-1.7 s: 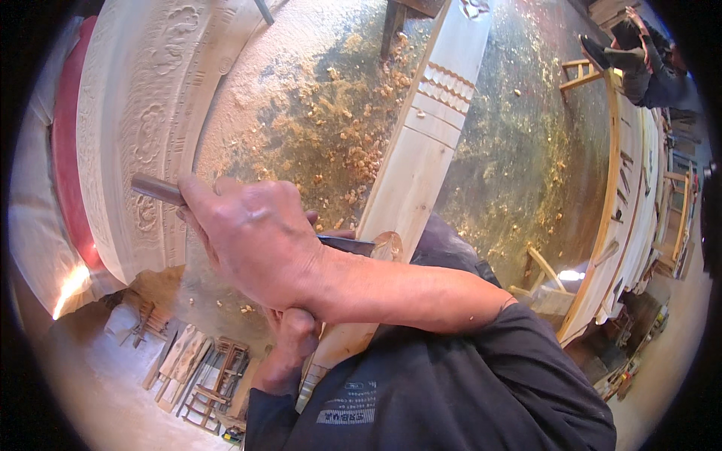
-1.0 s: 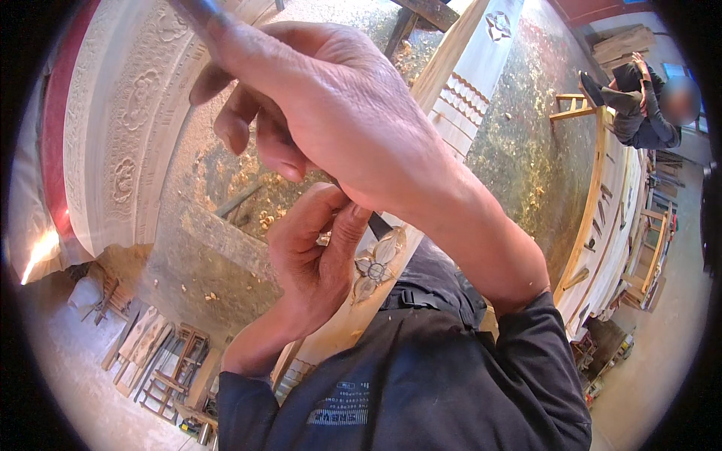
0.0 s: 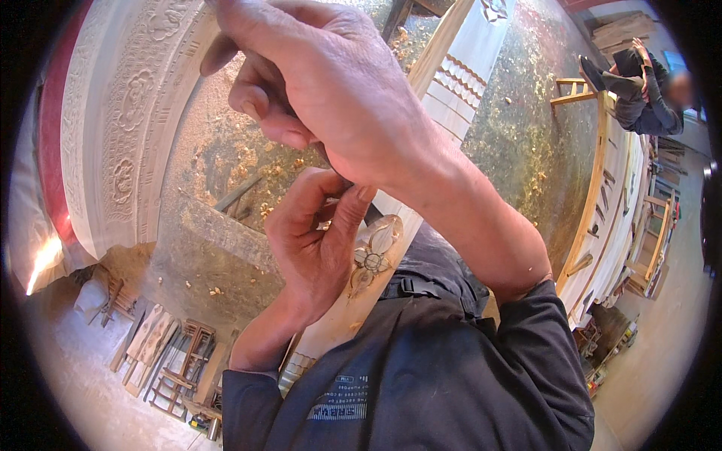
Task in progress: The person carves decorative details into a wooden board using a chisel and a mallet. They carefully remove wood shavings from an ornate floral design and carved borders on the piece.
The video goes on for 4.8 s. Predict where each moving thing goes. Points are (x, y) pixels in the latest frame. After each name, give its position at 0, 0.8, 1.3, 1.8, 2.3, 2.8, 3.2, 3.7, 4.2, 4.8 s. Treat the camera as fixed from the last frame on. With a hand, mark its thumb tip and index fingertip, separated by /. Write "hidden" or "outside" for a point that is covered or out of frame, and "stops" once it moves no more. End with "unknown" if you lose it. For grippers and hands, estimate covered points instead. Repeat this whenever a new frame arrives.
dark metal chisel with wooden handle: (294, 114) (301, 113) (308, 113) (317, 116) (319, 107) (319, 110) (322, 109) (343, 110) (335, 102) (321, 111)
left hand: (365, 186)/(359, 183) (366, 185)/(359, 185) (365, 182)/(358, 184) (368, 182)/(360, 187) (345, 177)/(354, 170) (351, 180)/(354, 174) (355, 178)/(354, 169) (361, 177)/(360, 166) (308, 183)/(325, 174) (360, 186)/(350, 171)
right hand: (238, 7)/(224, 75) outside/(226, 69) outside/(246, 61) (280, 18)/(257, 64) outside/(255, 49) outside/(246, 56) outside/(258, 49) (325, 8)/(294, 45) outside/(263, 36) (281, 6)/(260, 55)

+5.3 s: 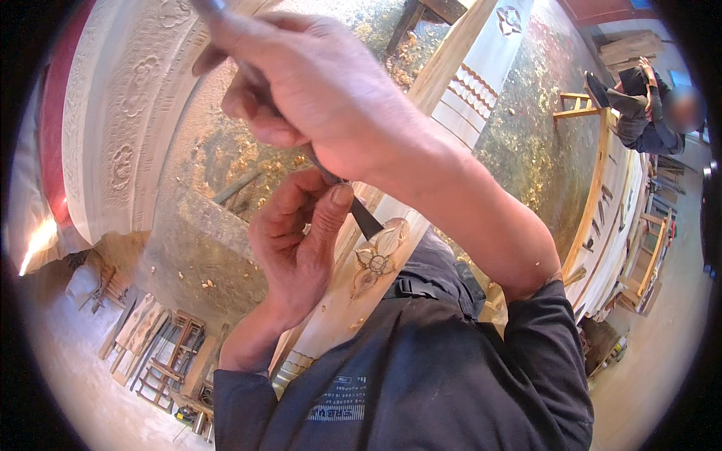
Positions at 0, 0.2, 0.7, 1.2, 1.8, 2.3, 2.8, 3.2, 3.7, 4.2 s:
dark metal chisel with wooden handle: (287, 124) (281, 139) (289, 135) (289, 134) (290, 132) (275, 162) (235, 198) (270, 149) (273, 144) (288, 137)
left hand: (342, 192)/(339, 178) (345, 200)/(342, 184) (348, 196)/(347, 182) (350, 199)/(347, 186) (350, 194)/(347, 181) (342, 205)/(340, 189) (324, 232)/(329, 207) (341, 209)/(343, 199) (341, 207)/(340, 206) (344, 205)/(344, 198)
right hand: (221, 25)/(213, 82) (205, 51)/(210, 105) (223, 35)/(223, 93) (232, 42)/(225, 94) (241, 37)/(228, 83) (202, 93)/(207, 130) (147, 160)/(175, 201) (198, 68)/(195, 124) (215, 63)/(208, 110) (234, 51)/(218, 98)

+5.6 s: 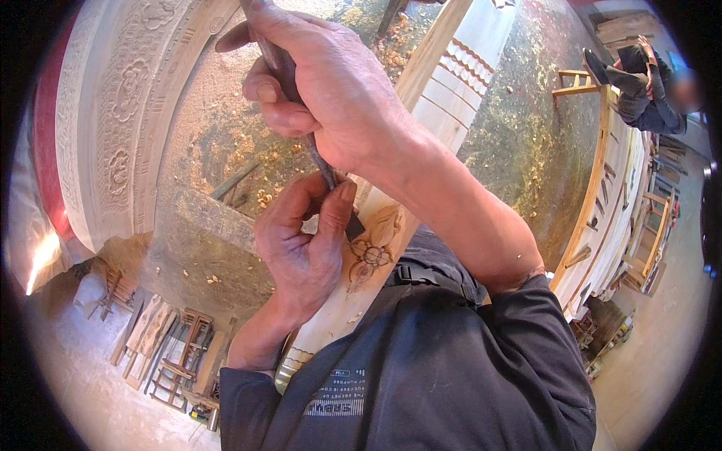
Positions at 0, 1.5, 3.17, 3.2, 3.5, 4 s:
dark metal chisel with wooden handle: (300, 120) (337, 116) (589, 143) (587, 146) (575, 142) (237, 273)
left hand: (344, 189)/(338, 192) (345, 188)/(339, 173) (273, 198)/(282, 183) (274, 200)/(281, 185) (300, 216)/(299, 198) unknown
right hand: (262, 11)/(236, 52) outside/(286, 14) (617, 81)/(568, 48) (616, 89)/(573, 59) (612, 97)/(573, 68) (190, 320)/(167, 287)

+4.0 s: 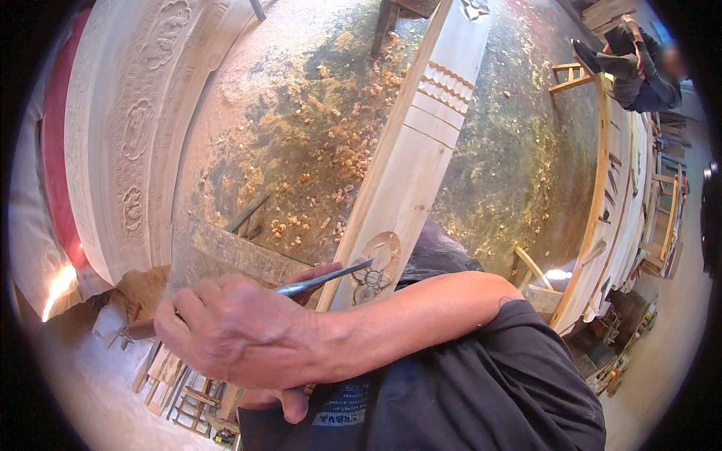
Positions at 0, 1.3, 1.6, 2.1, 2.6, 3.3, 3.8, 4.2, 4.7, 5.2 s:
dark metal chisel with wooden handle: (250, 302) (241, 273) (248, 262) (250, 273) (246, 279) (251, 270) (249, 279) (244, 286) (247, 281) (246, 271)
right hand: (210, 344)/(189, 316) (193, 297)/(186, 274) (200, 280)/(196, 262) (219, 308)/(195, 264) (206, 307)/(186, 270) (210, 297)/(203, 273) (208, 305)/(200, 285) (203, 312)/(197, 293) (205, 311)/(193, 287) (199, 293)/(187, 268)

